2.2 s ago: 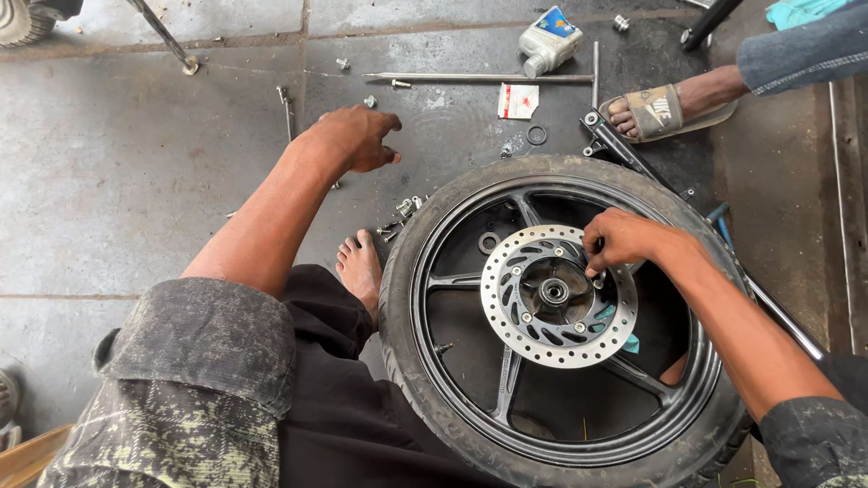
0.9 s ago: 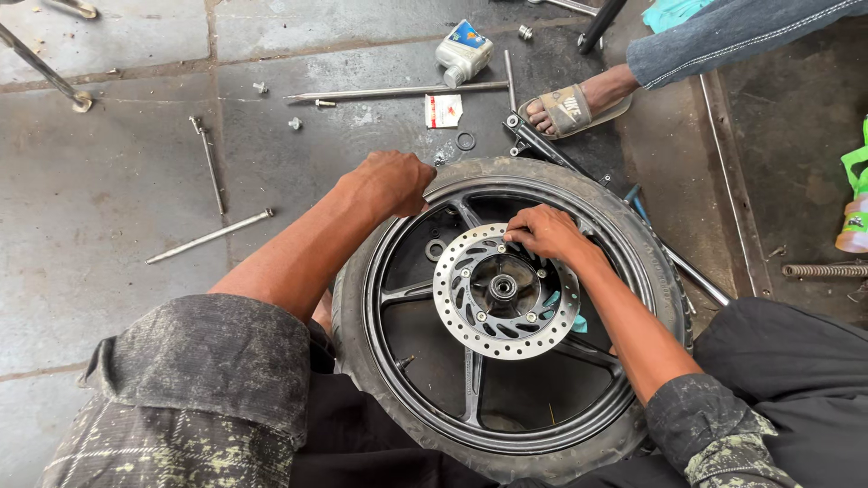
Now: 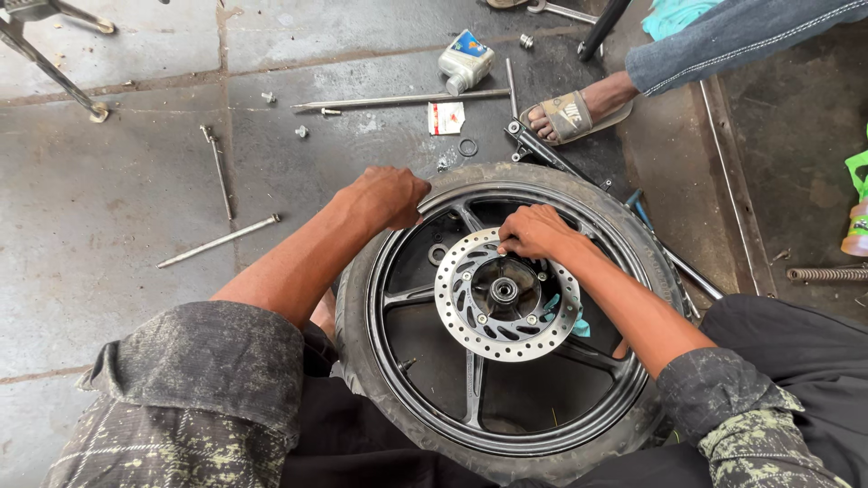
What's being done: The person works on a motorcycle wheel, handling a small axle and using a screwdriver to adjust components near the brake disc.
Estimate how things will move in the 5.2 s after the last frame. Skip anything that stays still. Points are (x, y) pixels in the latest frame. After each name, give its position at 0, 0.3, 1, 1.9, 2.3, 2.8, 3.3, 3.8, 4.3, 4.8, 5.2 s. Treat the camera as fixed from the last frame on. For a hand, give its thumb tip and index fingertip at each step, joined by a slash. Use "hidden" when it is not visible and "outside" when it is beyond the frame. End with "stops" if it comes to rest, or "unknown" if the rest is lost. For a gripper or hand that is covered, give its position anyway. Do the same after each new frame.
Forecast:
right hand: (501, 250)/(506, 242) (508, 247)/(529, 241) (504, 249)/(519, 241) (469, 264)/(471, 260) (467, 273)/(469, 269) (470, 279)/(474, 271) (472, 275)/(477, 270) (469, 273)/(474, 268) (463, 263)/(471, 263) (461, 269)/(479, 269) (459, 271)/(475, 266)

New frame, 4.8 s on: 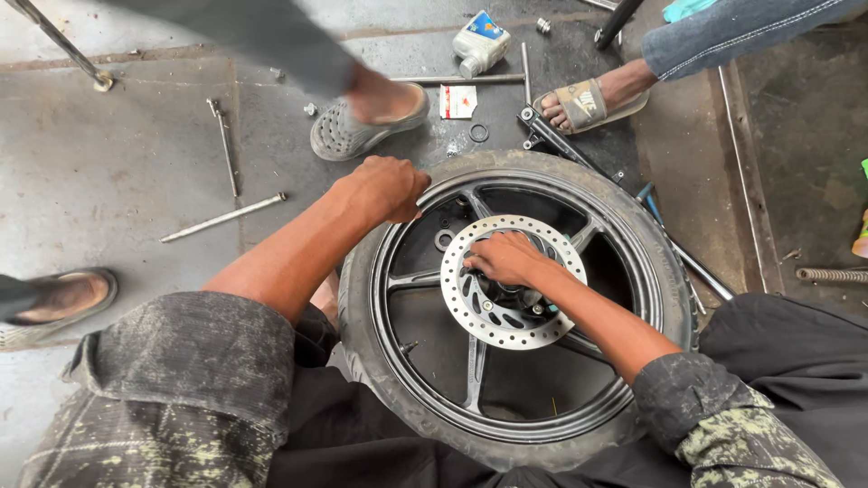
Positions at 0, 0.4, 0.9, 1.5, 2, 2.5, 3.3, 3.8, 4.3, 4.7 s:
left hand: (418, 219)/(415, 196) (418, 217)/(413, 194) (411, 213)/(408, 189) (424, 206)/(424, 183) (434, 218)/(432, 194) (425, 219)/(424, 193) (415, 226)/(413, 203) (420, 224)/(414, 205) (422, 225)/(418, 205) (427, 226)/(425, 205)
right hand: (467, 261)/(485, 261) (465, 263)/(481, 259) (476, 257)/(497, 257) (472, 260)/(492, 258) (501, 228)/(500, 229) (523, 297)/(508, 292) (508, 304)/(510, 306) (490, 329)/(501, 316) (495, 329)/(507, 318) (503, 258)/(505, 255)

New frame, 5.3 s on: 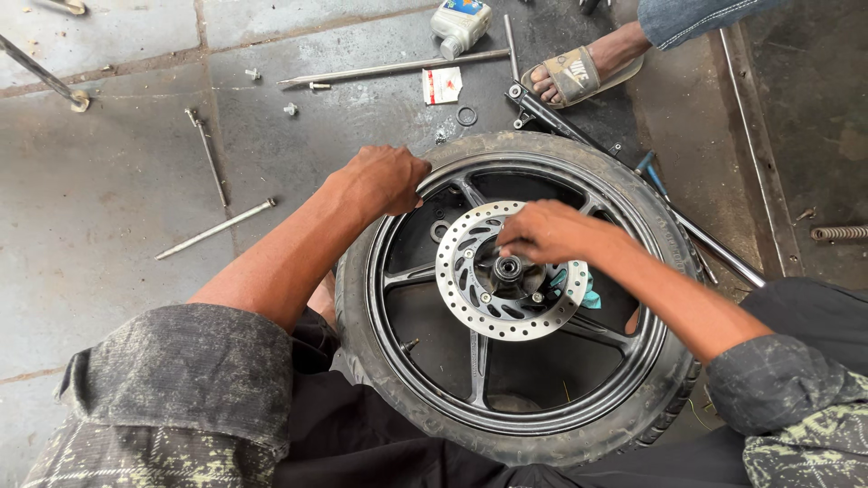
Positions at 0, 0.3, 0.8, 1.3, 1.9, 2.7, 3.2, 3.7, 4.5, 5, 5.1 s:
left hand: (418, 205)/(417, 181) (415, 204)/(411, 182) (414, 209)/(408, 186) (412, 213)/(407, 193) (418, 218)/(412, 194) (415, 218)/(414, 196) (422, 217)/(423, 194) (423, 230)/(422, 208) (421, 232)/(426, 206) (418, 235)/(418, 210) (416, 233)/(416, 210)
right hand: (502, 258)/(498, 248) (506, 292)/(502, 288) (494, 295)/(497, 290) (500, 304)/(490, 302) (492, 297)/(485, 288) (492, 300)/(504, 276) (497, 299)/(490, 294) (504, 196)/(508, 191) (548, 301)/(544, 292) (536, 293)/(533, 288) (541, 293)/(536, 288)

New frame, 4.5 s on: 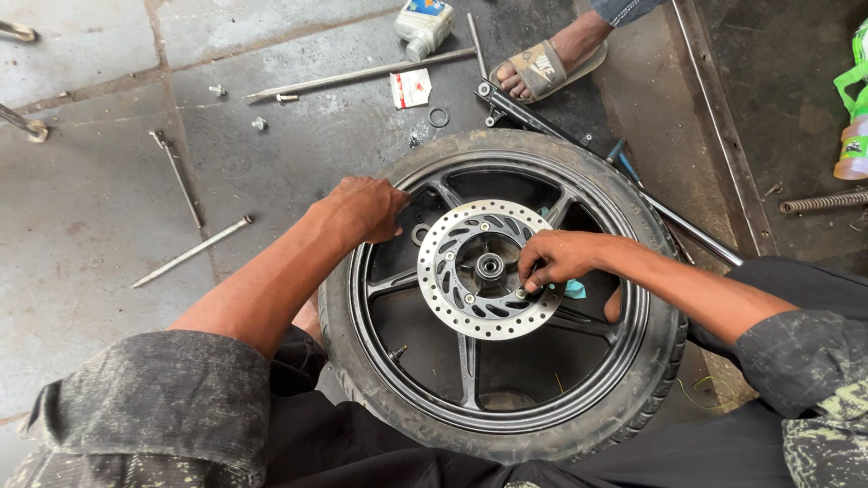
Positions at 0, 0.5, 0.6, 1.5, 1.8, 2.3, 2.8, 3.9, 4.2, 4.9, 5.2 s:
left hand: (399, 234)/(403, 208) (396, 237)/(394, 213) (394, 236)/(392, 213) (394, 228)/(391, 208) (402, 231)/(398, 210) (400, 235)/(397, 214) (397, 240)/(400, 214) (393, 239)/(388, 217) (394, 232)/(391, 208) (396, 240)/(390, 222) (415, 252)/(422, 236)
right hand: (530, 293)/(526, 285) (518, 286)/(514, 282) (522, 286)/(518, 282) (521, 288)/(532, 277) (533, 276)/(531, 269) (537, 295)/(539, 289) (536, 296)/(539, 290) (531, 297)/(530, 280) (482, 258)/(495, 245) (453, 156)/(452, 160) outside

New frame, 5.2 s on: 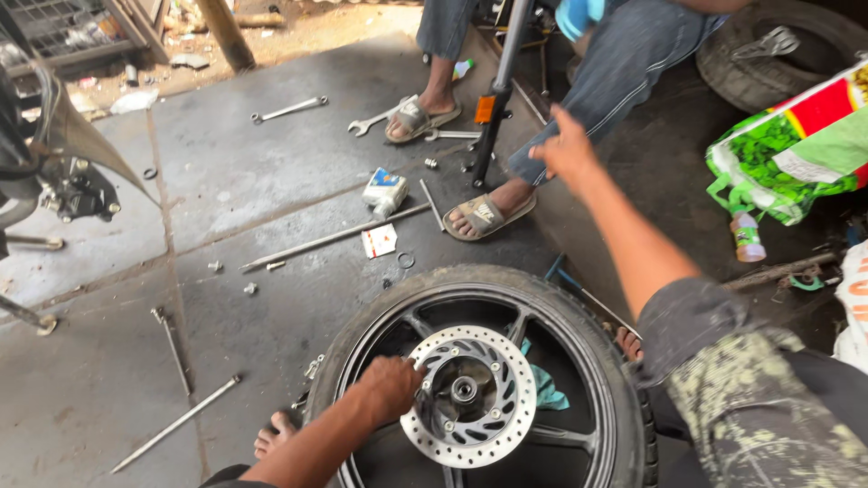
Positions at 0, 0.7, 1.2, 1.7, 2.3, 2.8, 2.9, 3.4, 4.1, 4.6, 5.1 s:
yellow-handled screwdriver: hidden hidden hidden hidden hidden hidden hidden hidden (535, 73) (527, 283) (535, 366)
left hand: (410, 391)/(416, 374) (453, 406)/(449, 398) (457, 384)/(459, 376) (467, 377)/(463, 366) (458, 378)/(458, 371) (460, 385)/(459, 375) (459, 389)/(461, 380) (457, 391)/(455, 384) (468, 419)/(469, 407) (411, 347)/(399, 340) (430, 357)/(423, 339)
right hand: (531, 155)/(551, 109) (547, 173)/(571, 115) (532, 205)/(539, 145) (546, 240)/(516, 196) (550, 255)/(521, 223) (547, 254)/(519, 226) (545, 254)/(518, 229) (546, 255)/(521, 230) (524, 141)/(528, 108) (564, 278)/(574, 289) (554, 363)/(567, 353)

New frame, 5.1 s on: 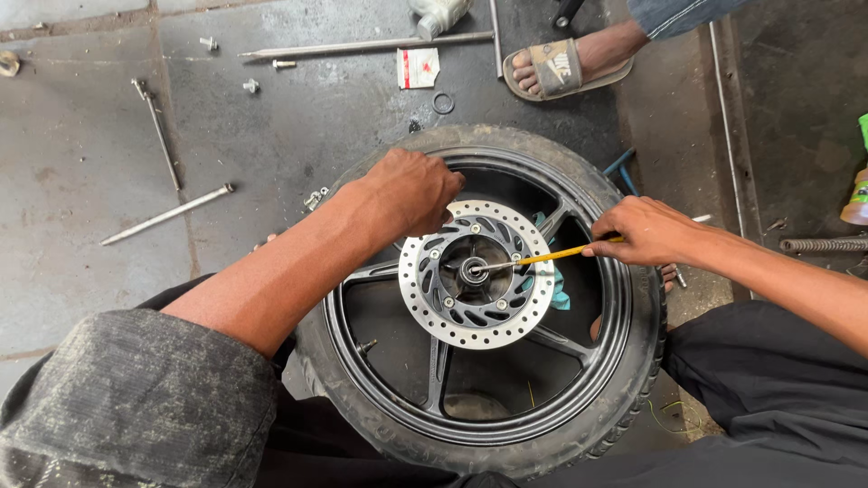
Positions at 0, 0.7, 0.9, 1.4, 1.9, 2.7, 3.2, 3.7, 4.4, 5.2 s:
yellow-handled screwdriver: (559, 253) (537, 294) (531, 305) (530, 315) (517, 301) (531, 326) (532, 332) (534, 333) (534, 331) (568, 260)
left hand: (447, 219)/(441, 195) (456, 218)/(452, 210) (458, 223)/(456, 213) (446, 217)/(449, 211) (453, 234)/(453, 228) (472, 249)/(470, 251) (480, 249)/(481, 244) stops
right hand: (584, 256)/(601, 249) (592, 322)/(552, 284) (580, 336)/(552, 306) (562, 347)/(543, 327) (550, 339)/(534, 325) (557, 360)/(546, 325) (551, 361)/(546, 333) (550, 360)/(549, 338) (548, 355)/(549, 337) (586, 265)/(590, 258)

